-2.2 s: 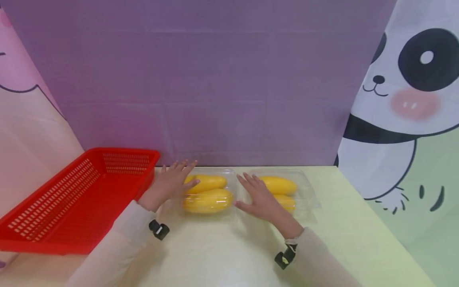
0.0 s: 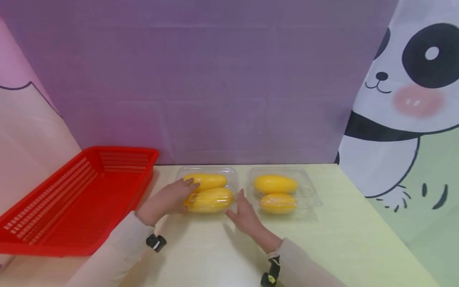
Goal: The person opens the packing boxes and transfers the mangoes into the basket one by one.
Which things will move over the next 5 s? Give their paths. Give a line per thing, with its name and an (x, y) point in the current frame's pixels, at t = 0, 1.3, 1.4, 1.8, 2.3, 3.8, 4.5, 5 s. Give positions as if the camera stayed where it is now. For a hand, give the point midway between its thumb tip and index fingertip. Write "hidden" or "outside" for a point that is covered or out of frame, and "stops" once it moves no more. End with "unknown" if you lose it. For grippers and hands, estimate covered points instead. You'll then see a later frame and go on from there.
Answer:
left hand: (195, 197) (195, 193) (194, 193) (194, 194) (194, 193) (196, 192) (219, 198) (226, 196)

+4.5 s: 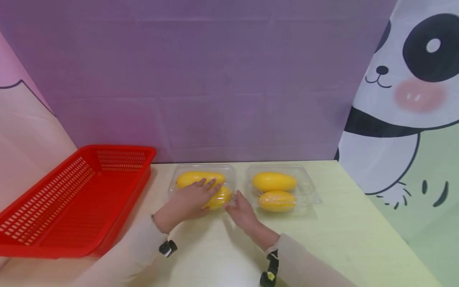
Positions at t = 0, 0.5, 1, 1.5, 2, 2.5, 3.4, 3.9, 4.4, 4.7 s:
left hand: (216, 197) (222, 195) (225, 192) (227, 189) stops

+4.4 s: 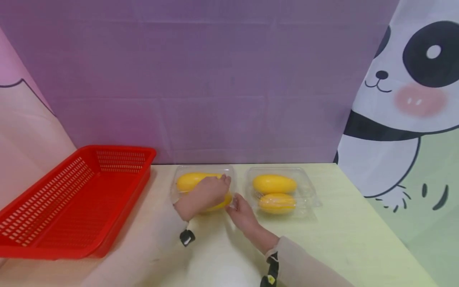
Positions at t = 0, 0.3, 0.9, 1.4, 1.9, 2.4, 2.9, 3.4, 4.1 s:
left hand: (227, 186) (228, 188) (222, 190) (218, 186) (215, 182) (213, 174) (212, 163) (212, 156) (211, 151)

